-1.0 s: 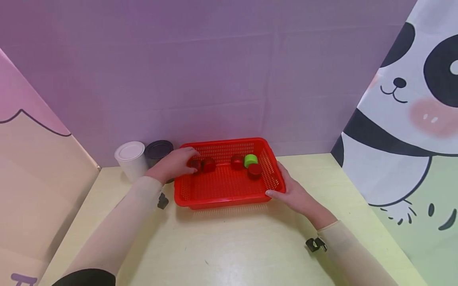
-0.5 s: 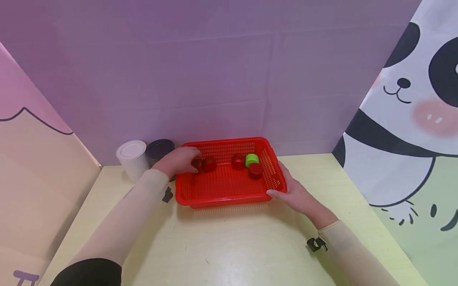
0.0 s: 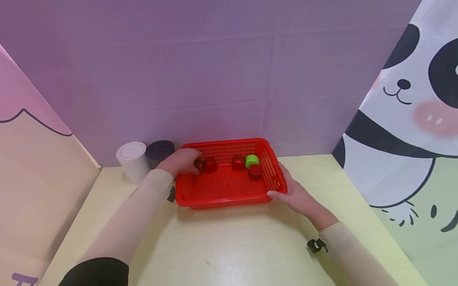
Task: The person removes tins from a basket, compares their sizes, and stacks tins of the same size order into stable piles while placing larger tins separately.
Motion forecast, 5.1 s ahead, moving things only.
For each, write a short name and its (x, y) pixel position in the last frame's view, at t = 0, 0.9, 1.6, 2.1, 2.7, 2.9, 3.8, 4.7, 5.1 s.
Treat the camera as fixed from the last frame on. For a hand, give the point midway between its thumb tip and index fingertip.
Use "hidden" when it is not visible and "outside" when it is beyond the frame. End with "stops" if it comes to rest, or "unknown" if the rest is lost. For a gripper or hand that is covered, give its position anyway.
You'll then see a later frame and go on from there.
small red tin: (198, 165) (198, 169) (199, 169) (200, 165) (201, 161) (201, 161) (185, 161) (162, 167) (153, 171)
left hand: (211, 169) (211, 171) (212, 170) (214, 167) (216, 165) (215, 165) (199, 163) (178, 168) (169, 170)

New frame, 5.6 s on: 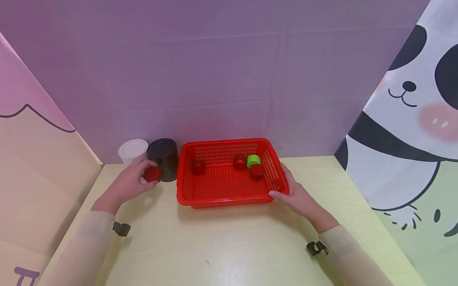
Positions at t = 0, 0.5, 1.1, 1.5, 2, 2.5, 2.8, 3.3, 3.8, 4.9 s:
small red tin: (152, 174) (152, 179) (152, 180) (153, 181) (155, 183) (155, 183) (155, 182) (155, 183) (159, 188) hidden
left hand: (168, 174) (168, 178) (167, 179) (169, 180) (169, 182) (170, 182) (169, 181) (168, 179) (180, 170) (213, 167)

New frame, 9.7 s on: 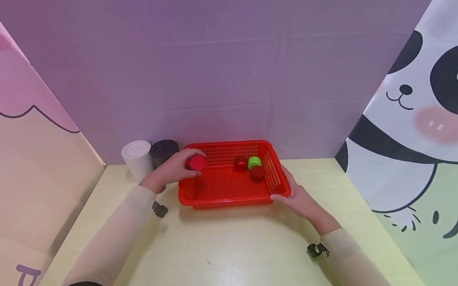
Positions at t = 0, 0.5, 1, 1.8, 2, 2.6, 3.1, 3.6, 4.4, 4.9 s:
small red tin: (197, 163) (186, 166) (176, 168) (156, 169) (155, 170) (153, 173) (153, 175) (155, 176) stops
left hand: (212, 166) (202, 169) (193, 169) (172, 170) (170, 171) (168, 172) (169, 174) stops

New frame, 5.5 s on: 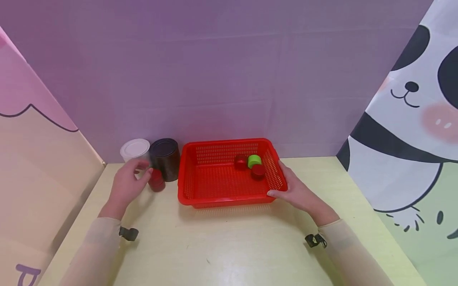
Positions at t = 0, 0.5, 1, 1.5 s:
left hand: (162, 166) (186, 166) (210, 164) (231, 159)

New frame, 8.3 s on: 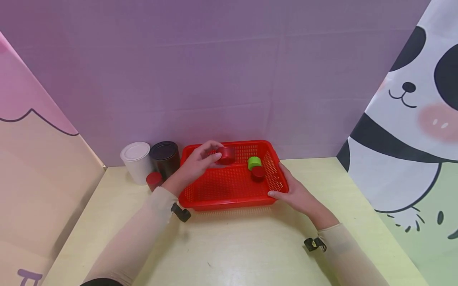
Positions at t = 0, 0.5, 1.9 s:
small red tin: (225, 155) (215, 159) (171, 162)
left hand: (233, 154) (222, 159) (182, 162)

